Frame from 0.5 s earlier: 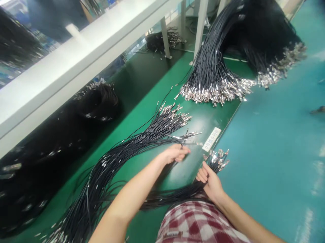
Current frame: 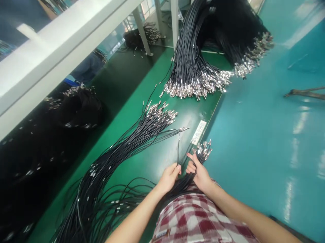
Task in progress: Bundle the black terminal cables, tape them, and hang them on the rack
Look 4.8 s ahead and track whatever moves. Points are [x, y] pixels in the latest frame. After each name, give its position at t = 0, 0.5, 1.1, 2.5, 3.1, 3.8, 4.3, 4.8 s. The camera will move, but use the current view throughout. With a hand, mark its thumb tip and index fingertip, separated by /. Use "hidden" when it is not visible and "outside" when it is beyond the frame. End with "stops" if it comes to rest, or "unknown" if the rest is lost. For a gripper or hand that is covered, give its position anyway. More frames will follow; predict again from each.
bundle of black terminal cables: [147, 198] [145, 198] [154, 196] [156, 195] [149, 196] [153, 193] [154, 196] [155, 196]
left hand: [182, 164]/[181, 174] [177, 189]/[173, 182] [154, 158]/[155, 158] [157, 145]/[158, 141] [176, 184]/[179, 179] [142, 146]/[142, 147] [148, 153]/[150, 147] [153, 160]/[154, 169]
right hand: [192, 153]/[187, 155] [191, 159]/[192, 168] [189, 151]/[192, 162] [188, 158]/[189, 168] [186, 154]/[185, 156] [186, 153]/[189, 161] [186, 155]/[187, 161] [187, 156]/[186, 160]

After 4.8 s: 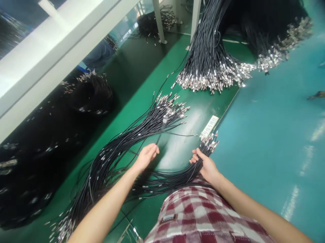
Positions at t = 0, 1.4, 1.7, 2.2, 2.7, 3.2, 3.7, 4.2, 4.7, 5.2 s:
bundle of black terminal cables: [161, 182] [160, 180] [160, 181] [165, 181] [164, 181] [160, 187] [161, 181] [162, 179] [154, 180] [160, 178]
left hand: [161, 148]/[161, 157] [150, 140]/[150, 140] [169, 152]/[167, 147] [174, 157]/[173, 164] [169, 164]/[172, 160] [163, 169]/[162, 163] [163, 173]/[161, 176] [170, 150]/[169, 152] [184, 164]/[184, 169] [163, 143]/[164, 147]
right hand: [196, 147]/[194, 152] [194, 147]/[195, 154] [196, 148]/[195, 155] [195, 146]/[195, 152] [192, 145]/[192, 149] [190, 148]/[191, 150] [189, 143]/[190, 146] [193, 143]/[193, 146] [189, 148]/[190, 148] [190, 144]/[191, 148]

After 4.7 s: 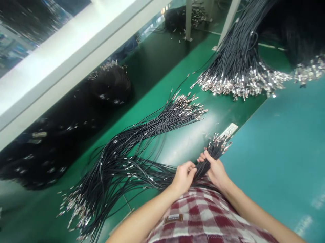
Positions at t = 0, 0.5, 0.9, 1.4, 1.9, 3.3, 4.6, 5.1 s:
left hand: [196, 165]/[194, 170] [175, 141]/[175, 146] [186, 177]/[187, 181] [184, 172]/[180, 176] [157, 152]/[156, 156] [207, 159]/[203, 166] [161, 135]/[161, 138] [171, 145]/[170, 146]
right hand: [204, 150]/[203, 151] [205, 147]/[204, 151] [203, 146]/[200, 149] [208, 150]/[206, 154] [205, 147]/[205, 152] [212, 153]/[207, 155] [207, 152]/[205, 151] [211, 154]/[208, 155]

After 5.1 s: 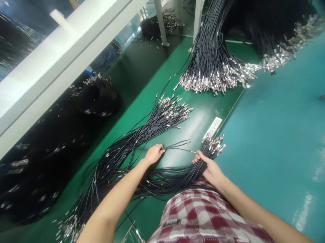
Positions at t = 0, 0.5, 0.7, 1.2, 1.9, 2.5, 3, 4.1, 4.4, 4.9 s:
bundle of black terminal cables: [162, 182] [159, 180] [157, 181] [158, 182] [162, 183] [163, 180] [167, 177] [167, 179] [165, 177] [167, 178]
left hand: [163, 150]/[162, 151] [182, 172]/[181, 181] [185, 176]/[185, 185] [139, 141]/[136, 135] [170, 155]/[166, 150] [171, 146]/[172, 140] [182, 140]/[183, 142] [185, 151]/[185, 154] [179, 142]/[178, 144] [186, 144]/[184, 146]
right hand: [199, 152]/[198, 153] [196, 150]/[192, 152] [194, 153]/[195, 151] [194, 151]/[195, 153] [194, 152]/[196, 154] [196, 151]/[197, 154] [196, 149]/[195, 152] [191, 145]/[190, 147] stops

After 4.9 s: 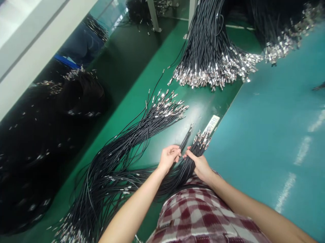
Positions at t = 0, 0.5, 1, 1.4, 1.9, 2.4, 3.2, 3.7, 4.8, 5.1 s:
bundle of black terminal cables: [162, 186] [150, 187] [150, 189] [155, 189] [153, 191] [148, 190] [145, 190] [152, 191] [156, 193] [150, 191]
left hand: [182, 148]/[180, 149] [184, 158]/[182, 162] [182, 166]/[183, 168] [169, 156]/[167, 158] [154, 124]/[153, 128] [174, 165]/[176, 169] [168, 175]/[172, 169] [158, 186]/[157, 179] [161, 123]/[163, 128] [180, 159]/[180, 163]
right hand: [187, 149]/[188, 149] [187, 155]/[184, 151] [187, 161]/[185, 157] [188, 157]/[189, 158] [186, 155]/[186, 154] [186, 156]/[187, 154] [186, 158]/[184, 151] [186, 155]/[188, 154] [187, 155]/[188, 154] [190, 154]/[189, 152]

